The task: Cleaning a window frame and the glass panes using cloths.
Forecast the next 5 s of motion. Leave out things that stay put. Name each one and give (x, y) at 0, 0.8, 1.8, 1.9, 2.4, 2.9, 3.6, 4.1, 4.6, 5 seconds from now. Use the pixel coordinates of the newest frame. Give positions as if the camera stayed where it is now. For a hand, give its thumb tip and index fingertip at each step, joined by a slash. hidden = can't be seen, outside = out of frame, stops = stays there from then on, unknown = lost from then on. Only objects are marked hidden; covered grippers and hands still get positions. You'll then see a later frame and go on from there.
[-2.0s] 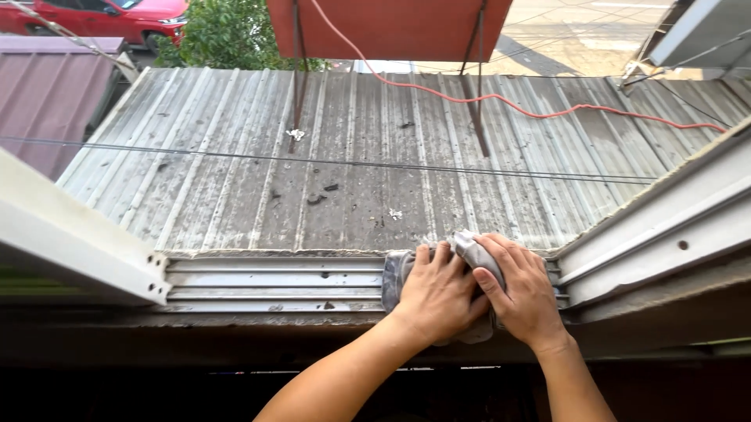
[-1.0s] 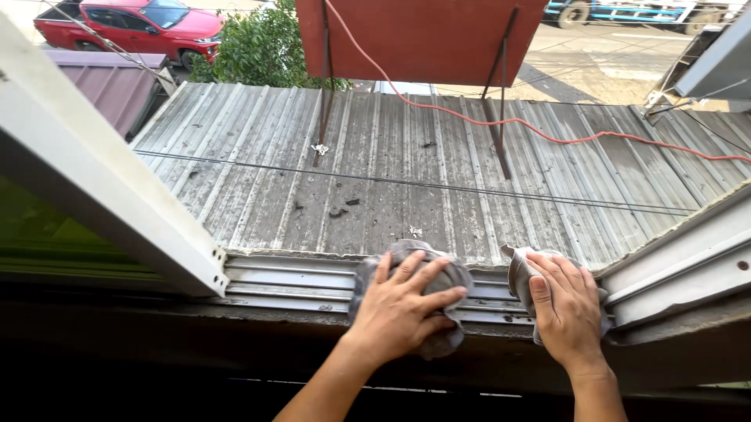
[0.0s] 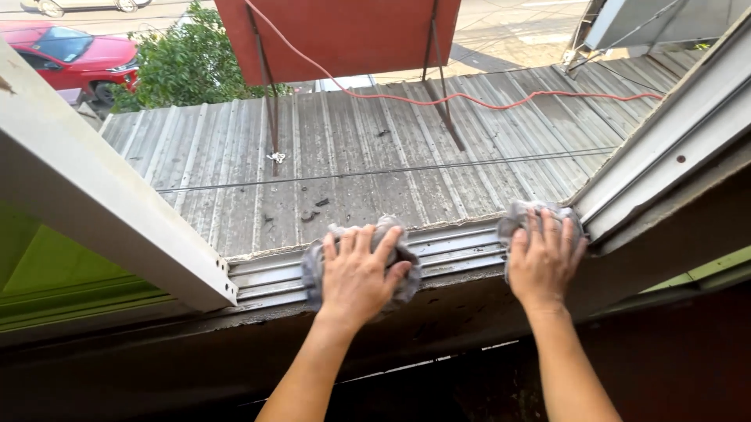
gray cleaning cloth: (361, 260) (391, 252) (391, 255) stops
gray cloth with dark patch: (537, 232) (478, 258) (490, 272) (533, 261) (544, 259) (550, 251) (534, 255) (535, 252) (558, 258) (524, 265)
left hand: (406, 264)/(396, 229) (437, 259)/(429, 222) (437, 257)/(428, 224) (437, 256)/(428, 224) (437, 258)/(428, 226) stops
right hand: (519, 231)/(529, 210) (474, 258)/(476, 232) (486, 286)/(494, 254) (533, 266)/(545, 242) (543, 263)/(555, 240) (545, 254)/(559, 232) (506, 260)/(522, 243) (497, 259)/(527, 239) (533, 259)/(561, 244) (507, 274)/(526, 256)

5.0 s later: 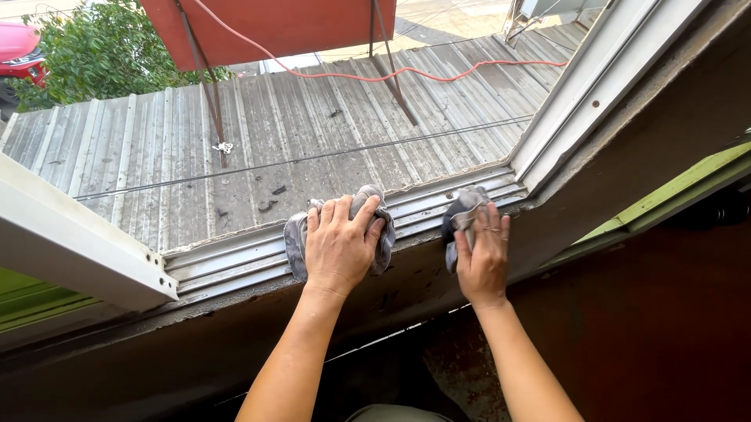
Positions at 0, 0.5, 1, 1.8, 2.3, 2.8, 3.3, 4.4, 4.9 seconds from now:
gray cleaning cloth: (340, 232) (341, 233) (340, 233) (341, 233) (339, 233) (338, 234) (335, 229) (135, 307) (42, 361)
gray cloth with dark patch: (467, 220) (485, 214) (501, 214) (445, 229) (453, 225) (459, 223) (447, 210) (212, 265) (220, 278)
left hand: (383, 223)/(374, 198) (383, 222)/(375, 199) (384, 222)/(375, 199) (384, 223)/(375, 200) (383, 224)/(374, 200) (382, 224)/(374, 200) (377, 229)/(374, 203) (184, 298)/(123, 302) (63, 350)/outside
right hand: (452, 231)/(469, 212) (471, 220)/(490, 205) (486, 220)/(507, 203) (425, 243)/(439, 215) (436, 237)/(451, 212) (446, 237)/(458, 211) (435, 224)/(450, 193) (199, 289)/(186, 243) (199, 320)/(197, 240)

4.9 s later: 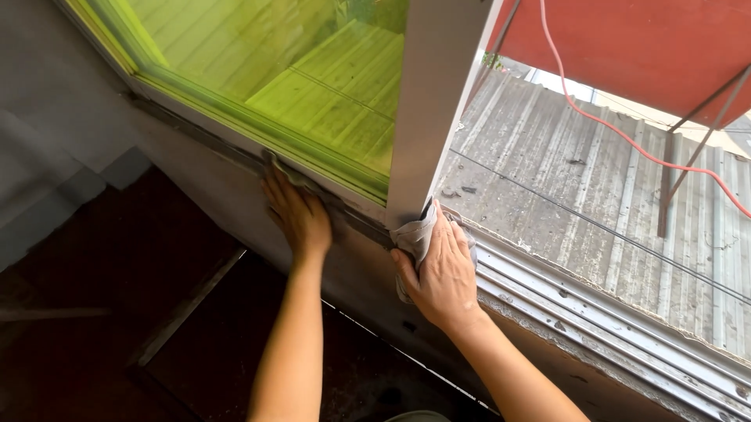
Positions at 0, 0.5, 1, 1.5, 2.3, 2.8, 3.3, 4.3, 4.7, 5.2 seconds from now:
gray cleaning cloth: (293, 188) (362, 216) (281, 173) (259, 162) (283, 168) (374, 217) (373, 218) (364, 114) (388, 136) (382, 210)
gray cloth with dark patch: (422, 240) (420, 231) (423, 233) (423, 239) (427, 235) (449, 221) (468, 113) (457, 209) (459, 215) (456, 207)
left hand: (305, 191)/(275, 165) (394, 237)/(367, 203) (275, 177)/(250, 144) (261, 165)/(236, 145) (274, 160)/(252, 140) (397, 226)/(371, 197) (397, 229)/(369, 199) (415, 150)/(411, 113) (448, 179)/(425, 128) (398, 237)/(413, 222)
right hand: (386, 254)/(434, 202) (403, 249)/(426, 205) (407, 239)/(425, 196) (408, 247)/(430, 199) (404, 246)/(431, 196) (451, 219)/(439, 228) (420, 113)/(499, 79) (458, 221)/(439, 220) (472, 224)/(444, 213) (440, 230)/(431, 230)

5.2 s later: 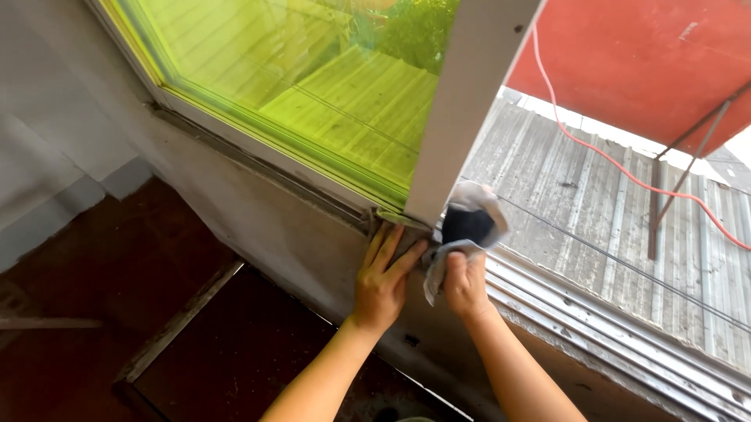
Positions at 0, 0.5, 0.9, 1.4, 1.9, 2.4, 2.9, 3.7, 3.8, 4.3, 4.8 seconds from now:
gray cleaning cloth: (397, 231) (422, 213) (471, 63) (412, 205) (409, 238) (386, 234) (359, 146) (395, 210) (395, 219) (407, 273) (372, 264)
gray cloth with dark patch: (467, 229) (441, 284) (447, 250) (499, 210) (506, 113) (433, 229) (420, 237) (481, 214) (504, 186) (441, 164) (433, 234)
left hand: (412, 258)/(428, 243) (434, 233)/(444, 212) (507, 97)/(534, 52) (449, 221)/(468, 204) (431, 260)/(452, 251) (418, 273)/(424, 277) (384, 220)/(377, 132) (435, 222)/(424, 200) (437, 236)/(426, 212) (415, 300)/(430, 268) (368, 278)/(368, 235)
right hand: (452, 251)/(442, 251) (429, 245)/(446, 205) (438, 241)/(441, 221) (504, 208)/(480, 191) (499, 129)/(492, 92) (404, 226)/(445, 190) (408, 248)/(437, 206) (507, 225)/(503, 192) (531, 206)/(500, 182) (411, 160)/(491, 114) (419, 239)/(434, 214)

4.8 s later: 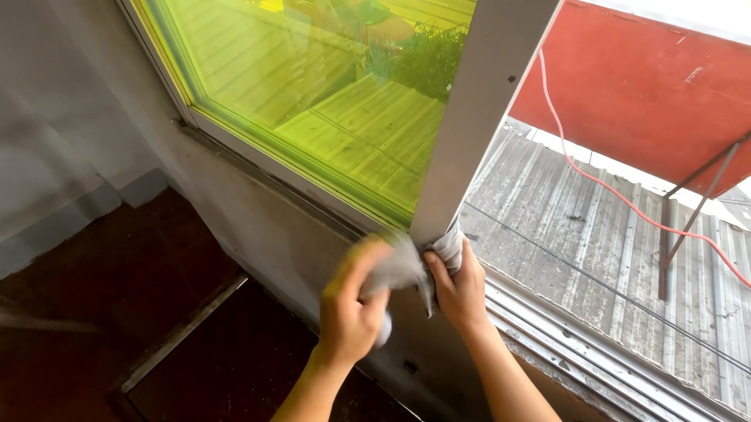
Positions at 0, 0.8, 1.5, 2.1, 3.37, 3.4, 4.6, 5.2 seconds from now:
gray cleaning cloth: (387, 275) (306, 202) (311, 207) (376, 275) (384, 253) (379, 248) (333, 202) (294, 202)
gray cloth with dark patch: (444, 252) (435, 268) (430, 266) (456, 262) (430, 270) (434, 272) (445, 262) (413, 250)
left hand: (382, 289)/(385, 248) (317, 192)/(289, 193) (323, 204)/(296, 202) (383, 267)/(354, 246) (392, 256)/(375, 236) (388, 249)/(370, 234) (361, 212)/(350, 198) (311, 217)/(299, 203)
right hand: (430, 257)/(445, 234) (420, 261)/(457, 220) (418, 259)/(457, 219) (444, 258)/(481, 218) (418, 286)/(436, 260) (428, 286)/(446, 261) (426, 253)/(480, 244) (404, 240)/(446, 240)

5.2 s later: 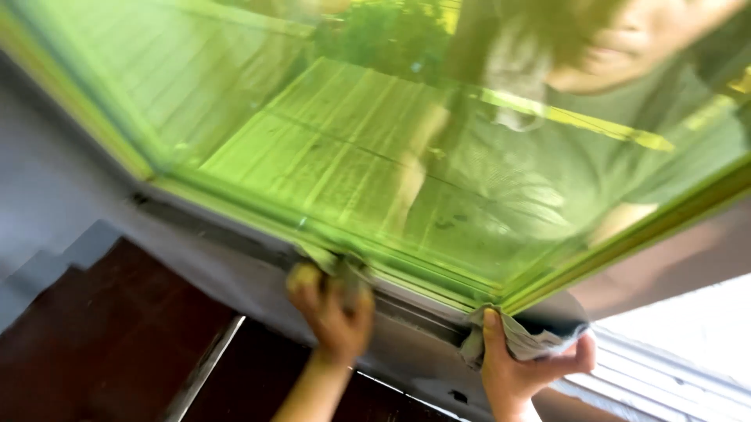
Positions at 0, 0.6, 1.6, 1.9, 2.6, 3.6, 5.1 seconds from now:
gray cleaning cloth: (338, 272) (437, 335) (448, 338) (441, 341) (431, 357) outside (274, 245)
gray cloth with dark patch: (522, 338) (525, 352) (541, 347) (533, 349) (588, 411) outside (359, 292)
sliding glass window panel: (381, 129) (381, 129) (381, 129) (374, 134) (427, 148) outside outside
left hand: (363, 288)/(344, 272) (454, 360)/(459, 331) (468, 364)/(472, 337) (463, 369)/(470, 340) (438, 385)/(458, 355) outside (309, 275)/(307, 240)
right hand: (495, 312)/(582, 334) (488, 327)/(568, 348) (500, 325)/(575, 340) (497, 326)/(573, 341) (555, 375)/outside outside (321, 295)/(328, 272)

